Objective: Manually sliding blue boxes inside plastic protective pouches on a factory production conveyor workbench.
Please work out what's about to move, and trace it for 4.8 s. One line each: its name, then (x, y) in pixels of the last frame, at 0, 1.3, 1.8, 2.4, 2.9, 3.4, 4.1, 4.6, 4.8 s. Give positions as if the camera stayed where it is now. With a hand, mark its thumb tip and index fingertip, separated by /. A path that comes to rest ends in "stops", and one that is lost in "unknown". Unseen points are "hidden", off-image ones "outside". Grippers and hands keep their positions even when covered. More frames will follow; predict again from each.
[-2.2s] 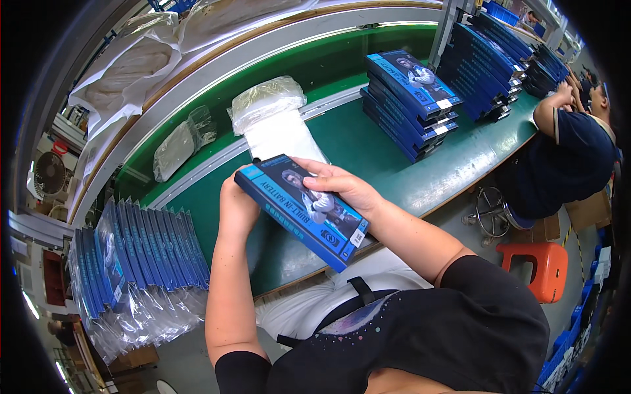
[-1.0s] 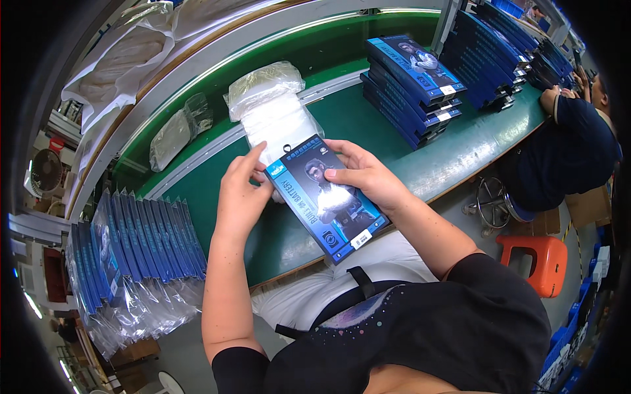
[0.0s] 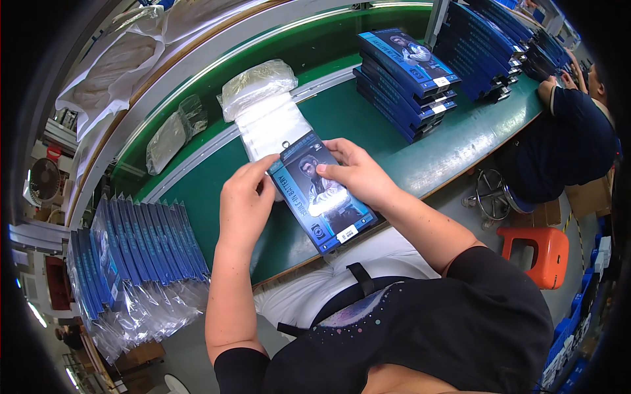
blue battery box: (320, 192) (300, 208) (160, 231) (100, 245) stops
blue battery box: (409, 58) (409, 58) (409, 58) (409, 58) (390, 38) (398, 172) (334, 223) (326, 210) (323, 212)
clear plastic pouch: (276, 133) (296, 218) (167, 215) (97, 257) hidden hidden hidden hidden hidden
left hand: (268, 179)/(272, 158) (273, 242)/(276, 200) (158, 307)/(124, 268) (130, 253)/(110, 234) (276, 190)/(280, 177) (283, 185)/(279, 180) (262, 179)/(266, 176) (263, 190)/(263, 180) (267, 195)/(269, 185)
right hand: (317, 168)/(317, 148) (330, 192)/(313, 180) (322, 171)/(314, 148) (400, 100)/(401, 72) (378, 64)/(403, 30) (385, 151)/(346, 161) (320, 196)/(305, 187) (319, 183)/(317, 164) (317, 182)/(319, 169)

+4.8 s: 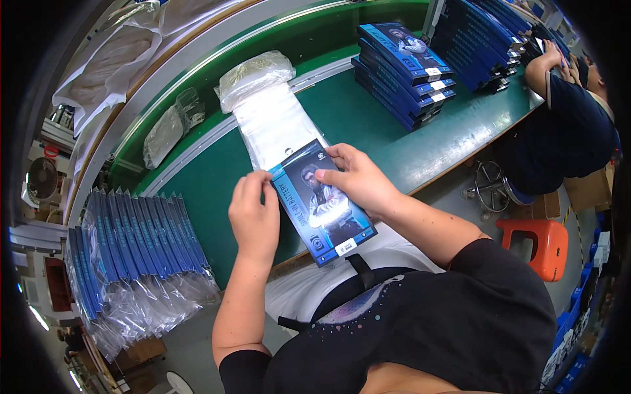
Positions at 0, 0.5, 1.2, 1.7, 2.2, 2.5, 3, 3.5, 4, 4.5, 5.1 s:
blue battery box: (322, 201) (299, 204) (363, 179) (289, 210) (66, 254) (89, 242) stops
blue battery box: (406, 50) (406, 50) (406, 50) (406, 50) (406, 50) (406, 50) (397, 47) (393, 105) (336, 234) (349, 217) (348, 223)
clear plastic pouch: (278, 132) (275, 182) (357, 188) (287, 220) (64, 247) (88, 252) hidden hidden hidden hidden hidden
clear plastic pouch: hidden (278, 131) (278, 131) (278, 131) (278, 131) (278, 131) (278, 131) (291, 136) (298, 138) (292, 144) (287, 157)
left hand: (266, 184)/(267, 175) (259, 175)/(267, 163) (280, 188)/(318, 173) (252, 259)/(251, 211) (94, 301)/(64, 280) (101, 269)/(81, 251) (283, 199)/(290, 188) (289, 189)/(287, 183) (294, 195)/(295, 184) (284, 190)/(285, 184) (277, 192)/(280, 186)
right hand: (316, 171)/(318, 158) (303, 197)/(311, 187) (333, 190)/(321, 191) (332, 158)/(323, 152) (321, 158)/(321, 157) (343, 139)/(342, 140) (380, 59)/(408, 24) (403, 80)/(360, 97) (341, 209)/(318, 187) (349, 199)/(332, 170) (347, 210)/(331, 176)

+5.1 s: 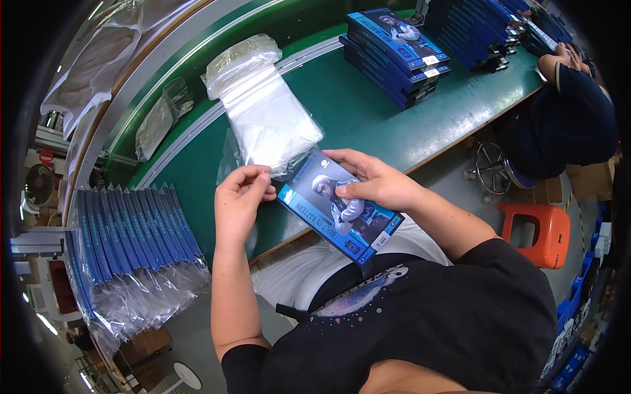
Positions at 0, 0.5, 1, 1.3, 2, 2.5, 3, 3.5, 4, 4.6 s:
blue battery box: (340, 206) (327, 207) (326, 214) (320, 209) (319, 203) (276, 207) (379, 163) (313, 199) (348, 210) (64, 237)
clear plastic pouch: (264, 140) (255, 153) (253, 151) (249, 148) (269, 146) (235, 208) (377, 227) (362, 246) (425, 253) (55, 263)
left hand: (265, 176)/(269, 171) (260, 182)/(257, 175) (258, 176)/(254, 169) (254, 184)/(254, 173) (268, 202)/(266, 193) (227, 182)/(238, 171) (296, 218)/(325, 188) (296, 262)/(285, 208) (328, 256)/(327, 209) (82, 250)/(69, 242)
right hand: (337, 193)/(321, 157) (323, 194)/(310, 161) (320, 200)/(306, 167) (317, 194)/(306, 161) (321, 195)/(318, 164) (327, 248)/(298, 169) (386, 160)/(376, 160) (397, 153)/(387, 137) (421, 190)/(415, 181) (375, 149)/(379, 128)

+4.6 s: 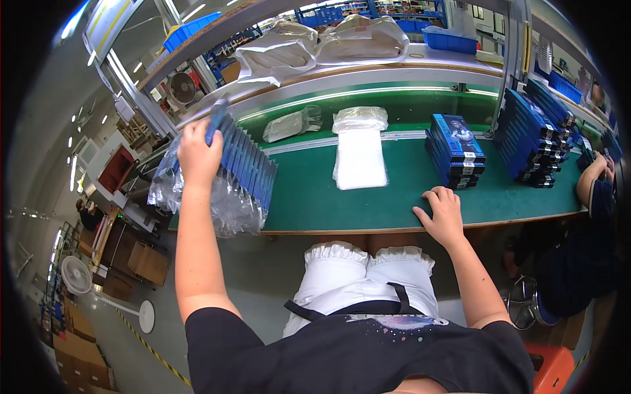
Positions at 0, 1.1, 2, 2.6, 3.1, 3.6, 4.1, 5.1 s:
blue battery box: (209, 120) (196, 142) (206, 144) (205, 141) (195, 142) (189, 145) (186, 150) (209, 133)
stack of bagged blue boxes: (225, 175) (225, 175) (225, 170) (230, 173) (224, 173) (222, 179) (220, 182) (237, 164)
left hand: (219, 135)/(212, 124) (162, 161)/(164, 156) unknown
right hand: (420, 210)/(428, 197) (391, 192)/(402, 175) (220, 127)/(240, 107) (249, 162)/(277, 184) (250, 165)/(260, 187) (261, 148)/(259, 165) (264, 151)/(259, 172) (443, 135)/(472, 122)

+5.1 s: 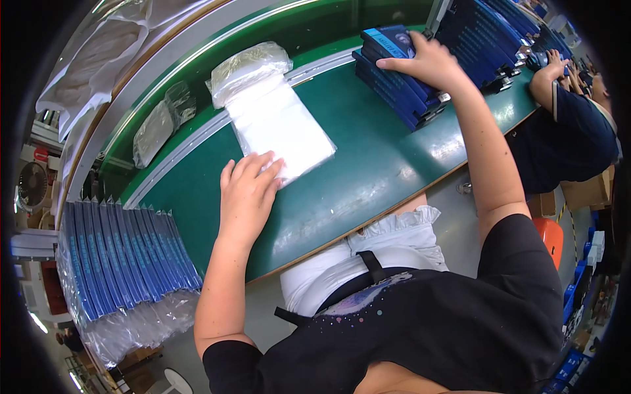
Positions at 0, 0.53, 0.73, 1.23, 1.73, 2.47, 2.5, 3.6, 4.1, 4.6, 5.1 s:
blue battery box: (404, 59) (390, 122) (334, 196) (327, 189) (317, 181) (269, 181) (262, 171) (301, 212) (210, 228) (201, 212) (201, 212)
blue battery box: hidden (411, 65) (411, 65) (411, 65) (411, 65) (411, 65) (411, 65) (411, 65) (411, 65) (400, 65) (328, 213)
clear plastic pouch: (281, 133) (281, 134) (276, 119) (273, 124) (272, 122) (253, 163) (253, 155) (293, 223) (213, 236) (201, 222) (201, 222)
clear plastic pouch: hidden hidden hidden hidden hidden hidden hidden (275, 120) (275, 120) (282, 133) (282, 123)
left hand: (271, 181)/(278, 163) (263, 164)/(266, 149) (264, 157)/(262, 147) (255, 162)/(258, 155) (258, 169)/(262, 155) (240, 164)/(257, 149) (253, 164)/(269, 149) (252, 265)/(251, 219) (226, 236)/(206, 218) (265, 174)/(273, 156) (264, 168)/(268, 153)
right hand: (382, 57)/(412, 30) (384, 99)/(343, 120) (337, 169)/(307, 158) (322, 174)/(303, 150) (316, 166)/(317, 129) (327, 225)/(306, 139) (324, 215)/(309, 126) (309, 153)/(313, 152) (386, 53)/(396, 42) (399, 51)/(398, 33) (323, 179)/(294, 167)

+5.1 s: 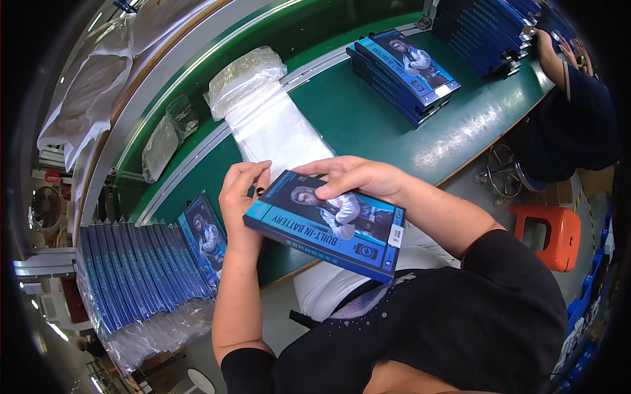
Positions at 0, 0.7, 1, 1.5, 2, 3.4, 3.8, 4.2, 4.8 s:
blue battery box: (326, 224) (302, 209) (327, 209) (315, 194) (293, 197) (206, 235) (201, 237) stops
blue battery box: (409, 67) (409, 67) (409, 67) (409, 67) (409, 67) (409, 67) (385, 45) (361, 170) (333, 214)
clear plastic pouch: (276, 133) (269, 127) (272, 133) (268, 133) (246, 163) (210, 244) (205, 246) stops
left hand: (266, 178)/(267, 163) (264, 177)/(260, 165) (257, 171)/(254, 168) (253, 183)/(253, 171) (245, 182)/(244, 165) (229, 249)/(202, 234) (276, 189)/(279, 173) (272, 185)/(272, 169) (263, 183)/(263, 173)
right hand: (321, 189)/(295, 175) (298, 180)/(275, 164) (316, 184)/(297, 165) (311, 171)/(308, 139) (298, 193)/(321, 190) (362, 65)/(364, 43) (368, 71)/(395, 29) (347, 133)/(326, 149) (316, 187)/(300, 167)

